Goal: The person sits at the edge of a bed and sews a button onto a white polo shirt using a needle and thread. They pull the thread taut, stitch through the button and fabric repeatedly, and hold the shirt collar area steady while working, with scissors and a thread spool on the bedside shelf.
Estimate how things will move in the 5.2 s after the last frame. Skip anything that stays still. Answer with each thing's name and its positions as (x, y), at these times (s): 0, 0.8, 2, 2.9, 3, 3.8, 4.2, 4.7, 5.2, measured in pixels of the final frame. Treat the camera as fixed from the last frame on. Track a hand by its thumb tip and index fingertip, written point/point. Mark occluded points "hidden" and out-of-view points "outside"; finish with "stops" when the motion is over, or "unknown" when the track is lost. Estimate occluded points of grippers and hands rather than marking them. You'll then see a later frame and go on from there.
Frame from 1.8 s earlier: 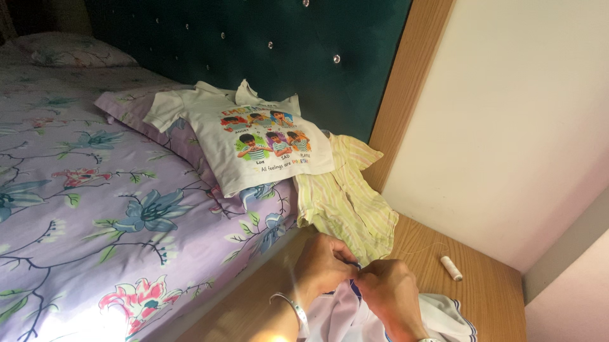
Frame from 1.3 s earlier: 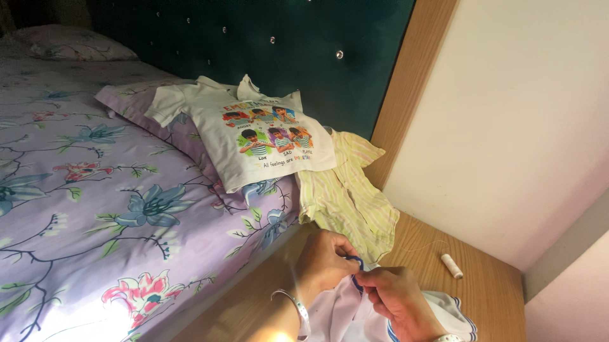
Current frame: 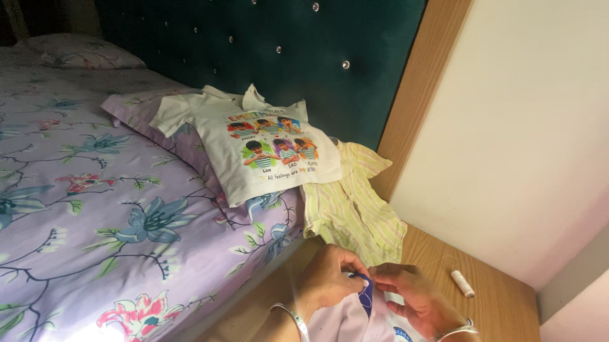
white polo shirt with blue trim: (366, 321) (370, 333) (375, 328) (374, 326) (374, 325) (381, 333) (383, 308) stops
sewing needle with white thread: (369, 273) hidden (373, 285) (423, 264) (429, 269) (418, 230) (416, 242) (410, 236) (428, 230)
left hand: (364, 284)/(365, 279) (369, 284)/(368, 276) (359, 286)/(358, 282) (354, 288)/(353, 283) (350, 287)/(349, 282) (364, 294)/(361, 287) (360, 297)/(356, 291) (358, 297)/(356, 292) (368, 301)/(363, 295)
right hand: (376, 274)/(370, 276) (376, 274)/(369, 272) (380, 291)/(378, 286) (429, 261)/(434, 272) (432, 267)/(438, 278) (437, 209)/(429, 215) (432, 222)/(424, 230) (424, 236)/(418, 236) (437, 225)/(430, 228)

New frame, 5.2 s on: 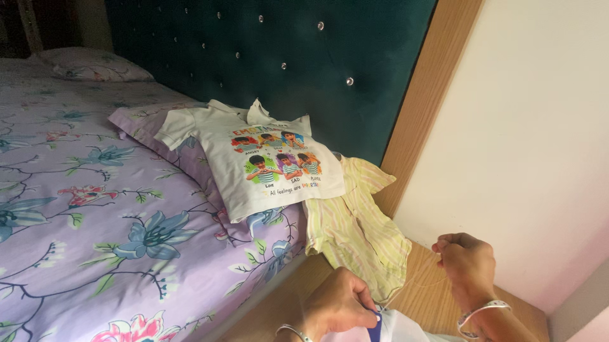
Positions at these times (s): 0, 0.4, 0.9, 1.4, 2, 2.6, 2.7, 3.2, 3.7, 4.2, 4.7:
white polo shirt with blue trim: (390, 331) (384, 328) (383, 327) (370, 328) (372, 328) (375, 328) (374, 328) (378, 341) outside outside (381, 329)
sewing needle with white thread: (435, 249) (419, 273) (387, 285) (372, 285) (391, 305) (365, 270) (368, 271) (364, 272) (380, 303) (421, 239) (413, 243)
left hand: (372, 323)/(366, 316) (356, 317)/(357, 309) (380, 298)/(380, 288) (371, 280)/(369, 282) (367, 277)/(363, 280) (369, 269)/(366, 270) (366, 267)/(366, 268) (362, 262)/(365, 275) (369, 267)/(374, 272) (371, 318)/(371, 305) (363, 318)/(361, 309)
right hand: (444, 243)/(437, 246) (429, 265)/(424, 269) (391, 280)/(389, 279) (374, 297)/(370, 290) (399, 315)/(402, 316) (369, 271)/(361, 269) (365, 273)/(357, 269) (366, 270)/(362, 274) (376, 270)/(374, 274) (425, 244)/(422, 249) (422, 246)/(415, 250)

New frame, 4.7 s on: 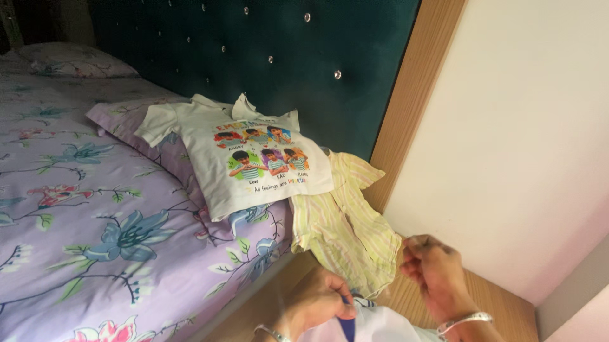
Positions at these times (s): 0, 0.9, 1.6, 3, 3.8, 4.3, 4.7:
white polo shirt with blue trim: (371, 327) (370, 316) (369, 319) (368, 315) (377, 320) (374, 318) (371, 318)
sewing needle with white thread: (403, 238) (404, 237) (390, 240) (402, 232) (417, 241) (401, 247) (405, 251)
left hand: (352, 316)/(351, 307) (371, 283)/(370, 285) (371, 278)/(370, 282) (368, 280)/(364, 285) (365, 308)/(365, 297) (352, 311)/(356, 299) (345, 312)/(345, 307)
right hand: (412, 241)/(405, 246) (413, 236)/(406, 242) (394, 242)/(389, 248) (409, 230)/(403, 234) (430, 233)/(424, 237) (411, 252)/(406, 251) (416, 249)/(411, 253)

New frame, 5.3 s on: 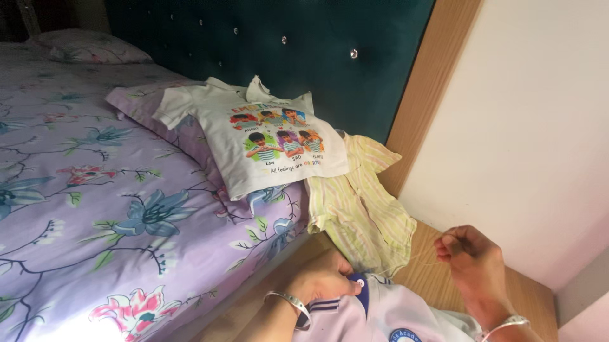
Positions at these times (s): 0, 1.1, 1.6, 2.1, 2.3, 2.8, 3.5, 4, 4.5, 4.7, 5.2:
white polo shirt with blue trim: (381, 316) (364, 303) (353, 312) (354, 313) (355, 315) (359, 324) (351, 320) outside (374, 341) (381, 333) (383, 322)
sewing needle with white thread: (438, 242) (366, 271) (356, 279) (360, 277) (361, 278) (367, 282) (358, 280) (365, 293) (385, 279) (394, 275) (391, 279)
left hand: (359, 291)/(348, 289) (348, 284)/(344, 272) (345, 279)/(347, 273) (352, 282)/(355, 277) (350, 284)/(353, 277) (358, 286)/(361, 280) (343, 287)/(346, 283) (355, 294)/(356, 292) (374, 278)/(376, 275) (383, 275)/(383, 274) (382, 282)/(379, 278)
right hand: (447, 236)/(440, 240) (386, 269)/(377, 265) (374, 287)/(360, 277) (371, 284)/(363, 280) (371, 285)/(365, 281) (377, 292)/(369, 287) (359, 291)/(355, 286) (366, 300)/(361, 299) (386, 292)/(377, 287) (392, 287)/(385, 282) (391, 291)/(387, 277)

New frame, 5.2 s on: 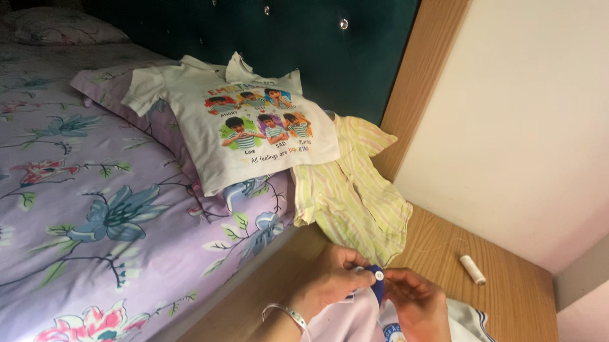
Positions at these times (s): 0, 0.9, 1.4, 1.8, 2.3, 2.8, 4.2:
white polo shirt with blue trim: (376, 321) (377, 307) (377, 308) (360, 313) (357, 316) (357, 317) (360, 321)
sewing needle with white thread: (384, 275) (414, 261) (434, 267) (368, 280) (364, 283) (363, 280) (361, 278)
left hand: (374, 280)/(371, 276) (354, 276)/(354, 272) (355, 284)/(355, 275) (356, 282)/(353, 276) (357, 281)/(354, 274) (358, 279)/(354, 273) (361, 267)/(360, 261)
right hand: (384, 287)/(380, 273) (425, 261)/(425, 260) (443, 268)/(440, 262) (380, 289)/(377, 277) (367, 289)/(367, 283) (367, 286)/(364, 289) (367, 274)/(364, 284)

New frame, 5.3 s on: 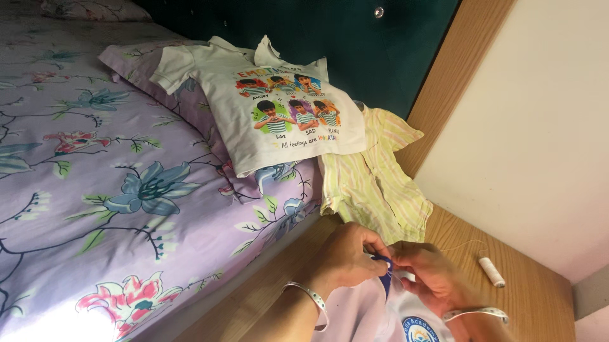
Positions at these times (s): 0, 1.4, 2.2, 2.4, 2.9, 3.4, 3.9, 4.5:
white polo shirt with blue trim: (388, 314) (384, 303) (380, 303) (380, 304) (379, 302) stops
sewing needle with white thread: (390, 255) (392, 262) (388, 265) (390, 267) (387, 269) (390, 271) (388, 271) (385, 269)
left hand: (383, 268)/(385, 261) (383, 268)/(379, 260) (380, 268)/(378, 261) (382, 268)/(380, 262) (377, 268)/(377, 260) (383, 272)/(379, 262) (376, 272)/(371, 268) (375, 272)/(370, 270)
right hand: (392, 254)/(386, 254) (401, 263)/(397, 264) (388, 269)/(386, 270) (387, 271)/(385, 271) (387, 276)/(384, 272) (390, 277)/(385, 274) (386, 278)/(383, 273) (381, 278)/(374, 275)

